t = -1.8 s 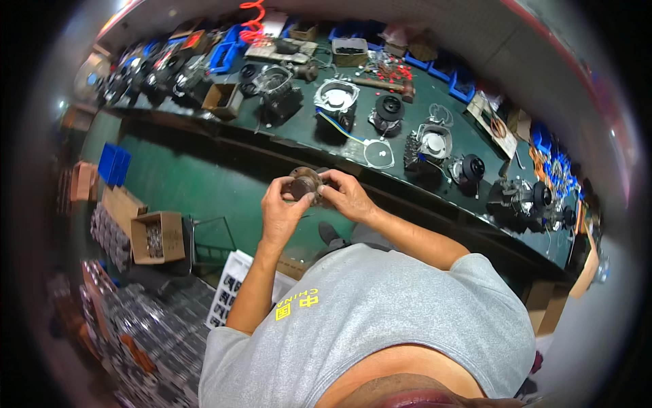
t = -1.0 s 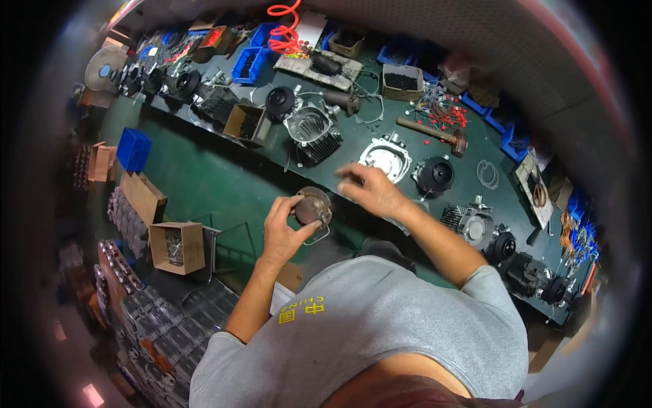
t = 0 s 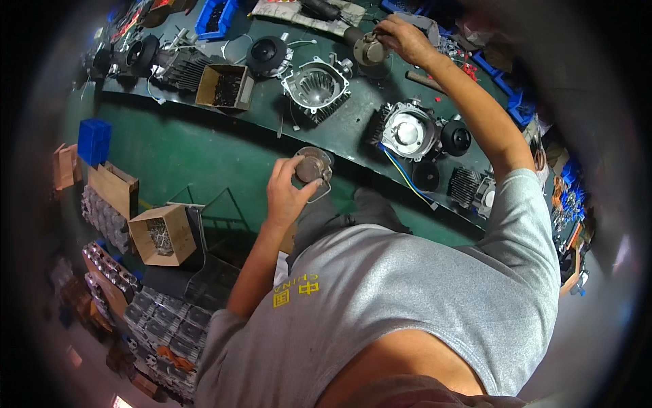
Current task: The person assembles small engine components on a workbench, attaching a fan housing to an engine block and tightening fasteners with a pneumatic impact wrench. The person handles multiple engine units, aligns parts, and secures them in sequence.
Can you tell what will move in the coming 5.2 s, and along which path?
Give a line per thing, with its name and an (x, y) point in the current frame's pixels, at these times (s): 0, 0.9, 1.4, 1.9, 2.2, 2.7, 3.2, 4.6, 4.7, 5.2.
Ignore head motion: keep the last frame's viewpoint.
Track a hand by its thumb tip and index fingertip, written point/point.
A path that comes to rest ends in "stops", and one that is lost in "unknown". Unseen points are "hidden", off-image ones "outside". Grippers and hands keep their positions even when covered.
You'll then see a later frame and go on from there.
flanged metal burner cylinder with bent tube: (311, 167) (324, 143) (323, 141) (325, 139) (324, 139) (323, 142) (324, 147) (324, 147) (324, 147) (327, 139)
flanged metal burner cylinder with bent tube: (366, 48) (374, 182) (352, 158) (353, 155) (353, 155) (352, 156) (360, 159) (360, 159) (359, 159) (372, 212)
left hand: (317, 182)/(303, 158) (325, 156)/(322, 131) (321, 152)/(320, 128) (322, 149)/(324, 125) (323, 149)/(324, 125) (318, 148)/(313, 123) (330, 203)/(326, 194) (294, 164)/(292, 155) (303, 135)/(296, 127) (325, 131)/(314, 116)
right hand: (382, 37)/(377, 28) (400, 183)/(394, 177) (368, 159)/(365, 157) (369, 153)/(365, 153) (367, 153)/(364, 153) (364, 154)/(363, 154) (406, 196)/(405, 196) (395, 174)/(386, 172) (375, 167)/(369, 165) (391, 215)/(385, 217)

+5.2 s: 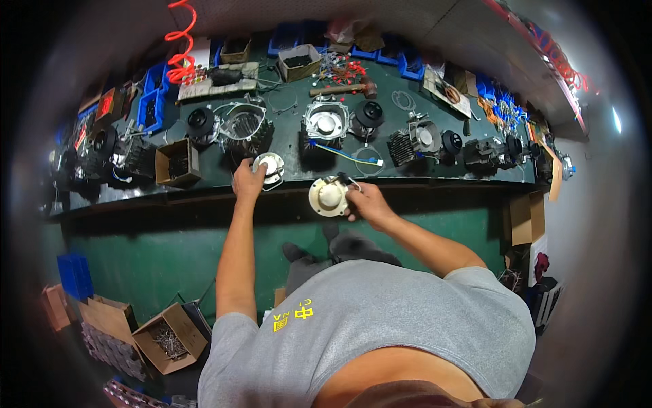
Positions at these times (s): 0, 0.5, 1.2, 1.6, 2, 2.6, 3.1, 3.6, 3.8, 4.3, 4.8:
flanged metal burner cylinder with bent tube: (268, 167) (271, 162) (254, 155) (233, 130) (234, 103) (225, 112) (210, 108) (229, 92) (218, 100) (143, 124) (80, 153)
flanged metal burner cylinder with bent tube: (329, 196) (392, 74) (391, 80) (375, 69) (366, 63) stops
left hand: (265, 166)/(251, 160) (266, 179)/(261, 157) (248, 174)/(235, 166) (215, 143)/(211, 147) (233, 117)/(216, 117) (225, 133)/(229, 102) (210, 129)/(204, 111) (241, 116)/(227, 100) (230, 127)/(214, 104) (166, 137)/(145, 123) (92, 159)/(87, 150)
right hand: (349, 193)/(345, 198) (403, 76)/(400, 78) (400, 85)/(400, 82) (396, 67)/(401, 62) (277, 82)/(270, 83) (250, 107)/(242, 114) (290, 108)/(284, 109) (249, 109)/(251, 100) (244, 105)/(239, 103) (166, 114)/(169, 115) (105, 136)/(110, 134)

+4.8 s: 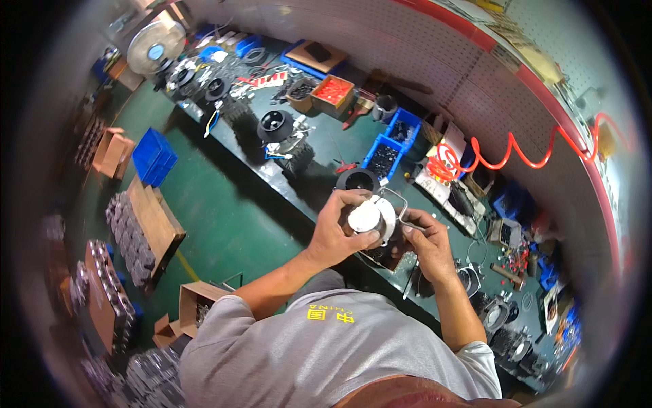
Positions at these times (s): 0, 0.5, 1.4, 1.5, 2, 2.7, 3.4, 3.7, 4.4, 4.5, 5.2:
flanged metal burner cylinder with bent tube: (372, 219) (241, 184) (220, 173) (221, 170) (228, 180) (360, 257) (433, 296) (454, 309) (469, 336) (468, 334) (457, 324)
small black rubber grommet: hidden hidden hidden hidden (280, 79) (405, 275) (445, 320) (457, 327) (477, 337) (472, 333) (476, 314)
left hand: (376, 236)/(363, 201) (240, 187)/(229, 174) (223, 172)/(218, 171) (219, 168)/(218, 169) (214, 171)/(222, 170) (363, 264)/(360, 243) (427, 304)/(443, 284) (447, 316)/(463, 300) (464, 339)/(477, 330) (462, 339)/(475, 329) (449, 330)/(464, 323)
right hand: (404, 227)/(397, 215) (326, 112)/(325, 109) (294, 100)/(289, 97) (291, 97)/(289, 94) (280, 77)/(281, 74) (408, 281)/(409, 272) (441, 322)/(443, 323) (457, 329)/(459, 328) (474, 337)/(473, 335) (472, 333)/(471, 332) (474, 315)/(470, 319)

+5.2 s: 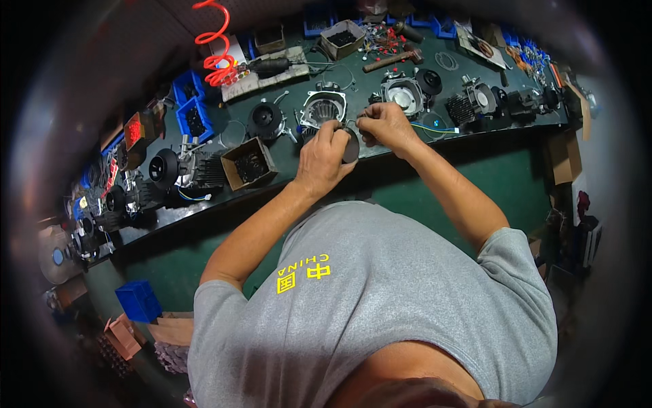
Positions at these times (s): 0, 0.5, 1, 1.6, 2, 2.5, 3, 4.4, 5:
flanged metal burner cylinder with bent tube: (346, 146) (336, 158) (308, 158) (274, 133) (316, 115) (327, 113) (329, 114) stops
small black rubber grommet: (361, 117) (342, 128) hidden hidden hidden hidden hidden hidden hidden
left hand: (351, 158)/(347, 137) (340, 170)/(330, 146) (310, 169)/(300, 143) (281, 138)/(259, 131) (326, 120)/(302, 112) (333, 119)/(316, 105) (333, 120)/(319, 106) (334, 125)/(322, 110) (336, 126)/(322, 111)
right hand: (358, 121)/(361, 127) (349, 137)/(347, 128) (330, 123)/(317, 108) (336, 102)/(334, 95) (340, 107)/(340, 103) (325, 89)/(311, 83) (321, 96)/(310, 93) (326, 96)/(313, 93) (336, 102)/(337, 102)

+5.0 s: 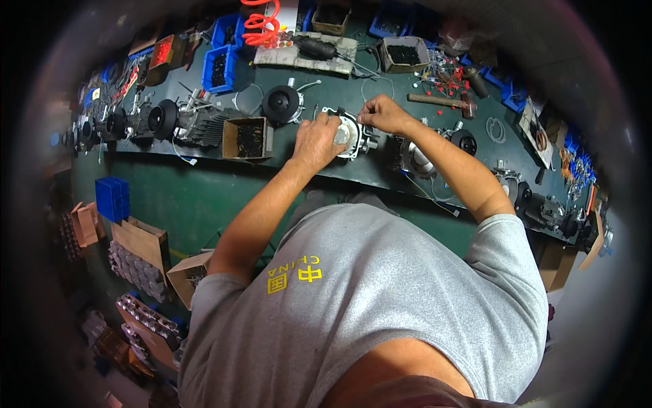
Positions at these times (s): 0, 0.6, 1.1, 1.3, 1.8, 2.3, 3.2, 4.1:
left hand: (343, 147)/(337, 126) (343, 148)/(338, 127) (339, 134)/(338, 118) (342, 116)/(343, 107) (343, 114)/(340, 111) (336, 127)/(320, 98) (337, 131)/(321, 113) (339, 133)/(328, 116)
right hand: (357, 120)/(360, 120) (362, 119)/(359, 118) (364, 119)/(361, 118) (365, 120)/(362, 121) (361, 118)/(363, 126) (355, 115)/(362, 101) (343, 127)/(352, 114) (343, 113)/(347, 109)

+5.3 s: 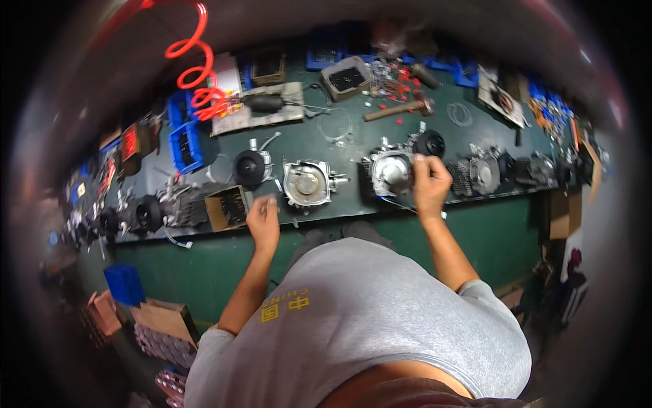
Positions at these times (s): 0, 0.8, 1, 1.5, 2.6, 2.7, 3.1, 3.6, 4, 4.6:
black pneumatic driver with red coiled hose: (264, 103) (271, 103) (267, 80) (262, 125) (216, 184) (217, 189) (219, 194) (186, 187) (182, 202) (180, 221)
small screw: hidden hidden hidden hidden hidden hidden hidden (324, 129) (310, 179) (303, 202)
left hand: (272, 199)/(272, 196) (272, 93)/(261, 102) (265, 75)/(265, 77) (240, 121)/(249, 130) (208, 167)/(209, 157) (206, 173)/(207, 164) (209, 185)/(206, 174) (164, 173)/(168, 168) (162, 184)/(165, 179) (162, 203)/(163, 197)
right hand: (417, 156)/(415, 170) (422, 168)/(419, 181) (352, 113)/(356, 103) (268, 154)/(282, 141) (349, 134)/(348, 130) (352, 142)/(351, 136) (347, 137)/(342, 132) (328, 128)/(325, 123) (315, 179)/(312, 172) (310, 203)/(306, 194)

